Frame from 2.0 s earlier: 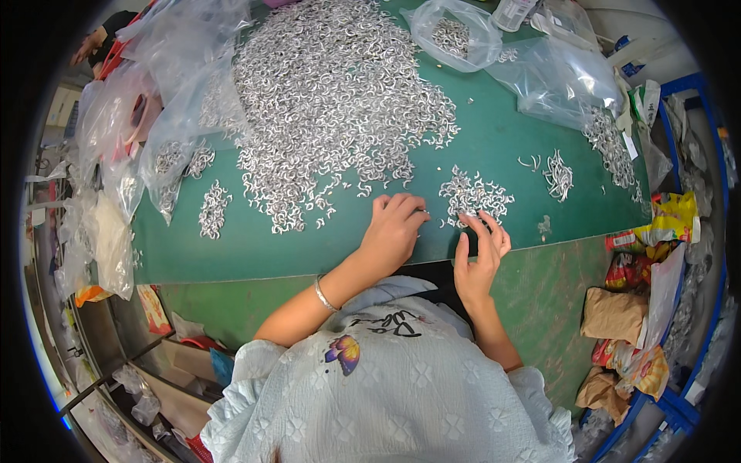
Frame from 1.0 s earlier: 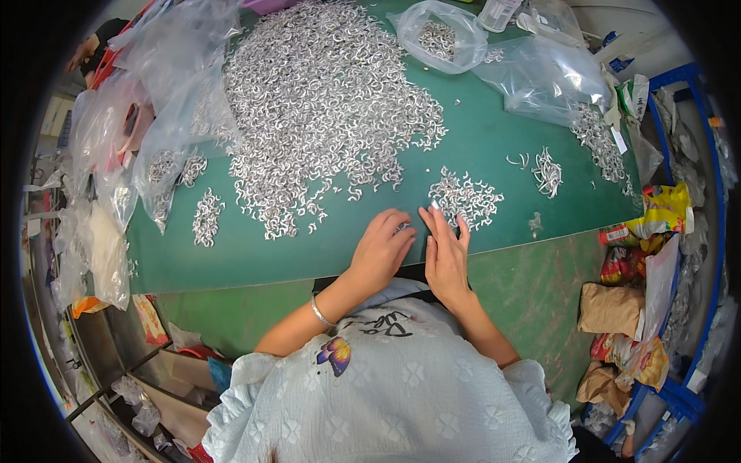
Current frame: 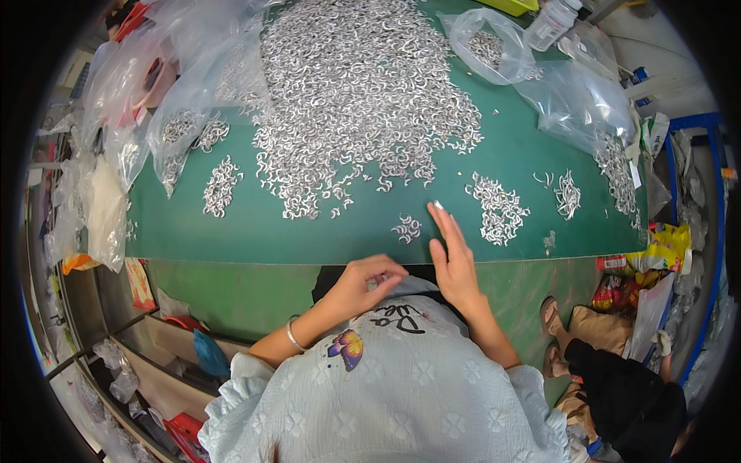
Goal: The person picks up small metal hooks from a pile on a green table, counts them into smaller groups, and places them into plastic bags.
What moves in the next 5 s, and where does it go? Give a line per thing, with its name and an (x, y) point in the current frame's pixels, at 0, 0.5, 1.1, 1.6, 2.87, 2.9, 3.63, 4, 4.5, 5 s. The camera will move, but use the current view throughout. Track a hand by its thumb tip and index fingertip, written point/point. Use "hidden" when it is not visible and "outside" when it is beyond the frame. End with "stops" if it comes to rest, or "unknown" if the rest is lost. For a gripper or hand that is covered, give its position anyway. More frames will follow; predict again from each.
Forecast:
small cluster of metal hooks: (406, 228) (369, 255) (329, 283) hidden hidden hidden hidden hidden hidden hidden
left hand: (395, 282)/(403, 271) (361, 248)/(390, 253) (340, 259)/(341, 285) (190, 183)/(202, 175) (342, 182)/(340, 153) (344, 184)/(342, 155) (358, 200)/(363, 176) (370, 198)/(376, 179) (366, 205)/(367, 177) (350, 198)/(352, 169)
right hand: (432, 242)/(438, 207) (378, 272)/(377, 233) (404, 261)/(393, 243) (406, 257)/(398, 240) (372, 172)/(372, 135) (370, 182)/(369, 145) (391, 197)/(381, 162) (390, 188)/(387, 148) (394, 182)/(396, 142) (398, 148)/(411, 110)

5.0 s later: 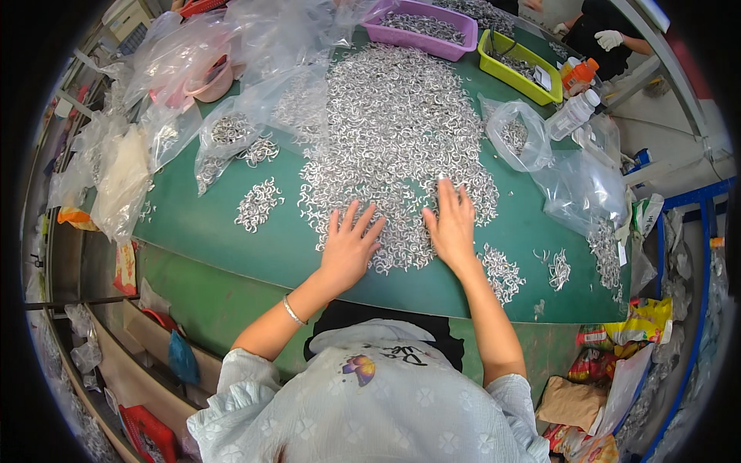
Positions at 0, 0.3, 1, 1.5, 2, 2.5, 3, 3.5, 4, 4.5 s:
left hand: (374, 246)/(383, 220) (361, 249)/(379, 224) (432, 217)/(436, 194) (395, 233)/(403, 214) (426, 229)/(431, 215) (435, 206)/(436, 202) (435, 208)/(439, 207) (432, 211)/(436, 208) (442, 218)/(438, 217) (440, 196)/(436, 190)
right hand: (425, 211)/(443, 180) (415, 246)/(423, 210) (441, 186)/(462, 158) (421, 258)/(427, 222) (452, 211)/(461, 187) (459, 232)/(464, 207) (459, 229)/(461, 206) (471, 224)/(479, 205) (466, 240)/(470, 218) (471, 222)/(476, 202)

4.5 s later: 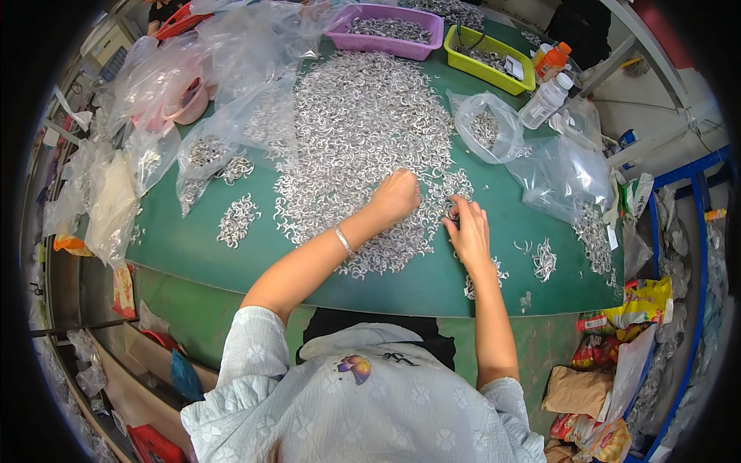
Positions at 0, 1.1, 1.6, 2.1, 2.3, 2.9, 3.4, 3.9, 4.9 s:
handful of metal hooks: hidden hidden hidden (431, 166) (428, 169) (420, 180) (408, 223) (395, 230) hidden
left hand: (416, 196)/(412, 191) (434, 169)/(431, 167) (430, 160)/(427, 158) (434, 174)/(428, 168) (437, 177)/(432, 172) (421, 184)/(421, 187) (411, 195)/(422, 209) (406, 205)/(397, 221) (190, 132)/(191, 134)
right hand: (448, 220)/(451, 199) (450, 196)/(448, 182) (462, 189)/(464, 177) (462, 192)/(468, 180) (471, 185)/(477, 173) (451, 203)/(457, 190) (424, 221)/(427, 202) (452, 175)/(456, 163) (384, 267)/(382, 250)

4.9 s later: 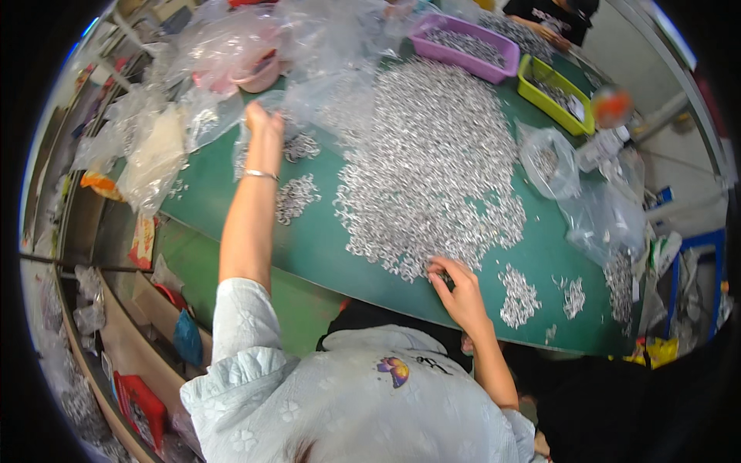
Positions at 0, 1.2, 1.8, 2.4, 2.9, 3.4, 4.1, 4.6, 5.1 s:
left hand: (257, 100)/(257, 102) (421, 311)/(434, 293) (419, 299)/(434, 276) (417, 303)/(428, 287) (422, 296)/(428, 280) (419, 298)/(423, 283) (422, 298)/(426, 284) (423, 295)/(426, 288) (420, 301)/(430, 287)
right hand: (433, 275)/(434, 258) (451, 315)/(454, 296) (460, 305)/(466, 284) (460, 310)/(468, 290) (459, 309)/(467, 288) (440, 309)/(447, 286) (444, 305)/(451, 282) (447, 302)/(455, 281) (452, 318)/(460, 297)

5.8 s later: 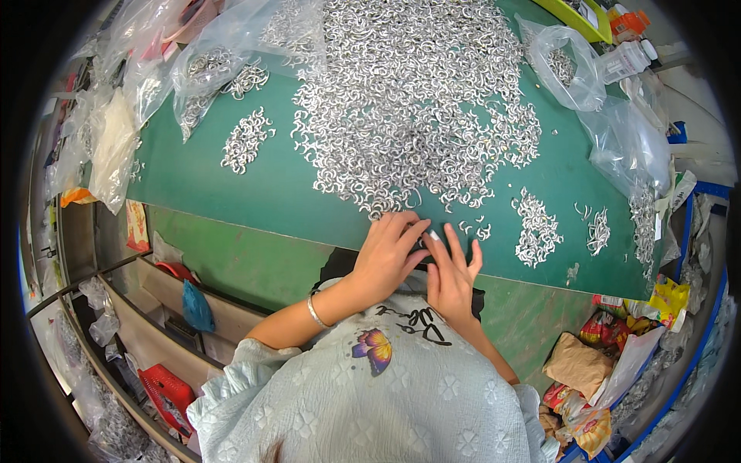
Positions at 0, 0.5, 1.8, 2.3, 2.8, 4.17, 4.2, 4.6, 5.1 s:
small pile of metal hooks: (536, 228) (536, 228) (536, 228) (536, 228) (529, 227) (520, 234) stops
folded printed paper label: hidden hidden hidden hidden hidden (619, 79) (618, 79) (630, 91) (569, 117)
left hand: (420, 253)/(427, 223) (403, 248)/(407, 233) (375, 242)/(382, 231) (405, 245)/(413, 236) (485, 248)/(495, 242) (362, 212)/(369, 199) (362, 213)/(368, 199) (387, 202)/(399, 196) (573, 119)/(575, 116)
right hand: (432, 264)/(435, 237) (448, 244)/(460, 218) (478, 250)/(493, 227) (417, 226)/(434, 189) (559, 268)/(565, 248) (608, 85)/(613, 82) (608, 85)/(613, 83) (633, 108)/(638, 102) (590, 150)/(595, 125)

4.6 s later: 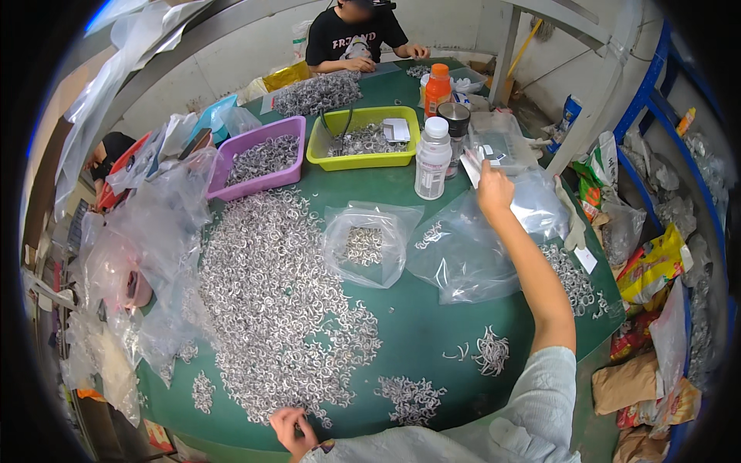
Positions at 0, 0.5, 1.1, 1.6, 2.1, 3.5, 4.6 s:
folded printed paper label: (472, 166) (373, 306) (318, 324) (309, 337) (309, 344) (312, 345) (314, 349)
left hand: (299, 417)/(301, 412) (376, 306)/(386, 294) (318, 324)/(334, 309) (312, 327)/(323, 316) (311, 332)/(321, 321) (314, 336)/(322, 326) (315, 339)/(325, 330)
right hand: (486, 178)/(486, 168) (409, 317)/(403, 290) (482, 162)/(487, 151) (483, 174)/(485, 170) (473, 174)/(477, 165) (468, 173)/(473, 164) (463, 181)/(478, 171)

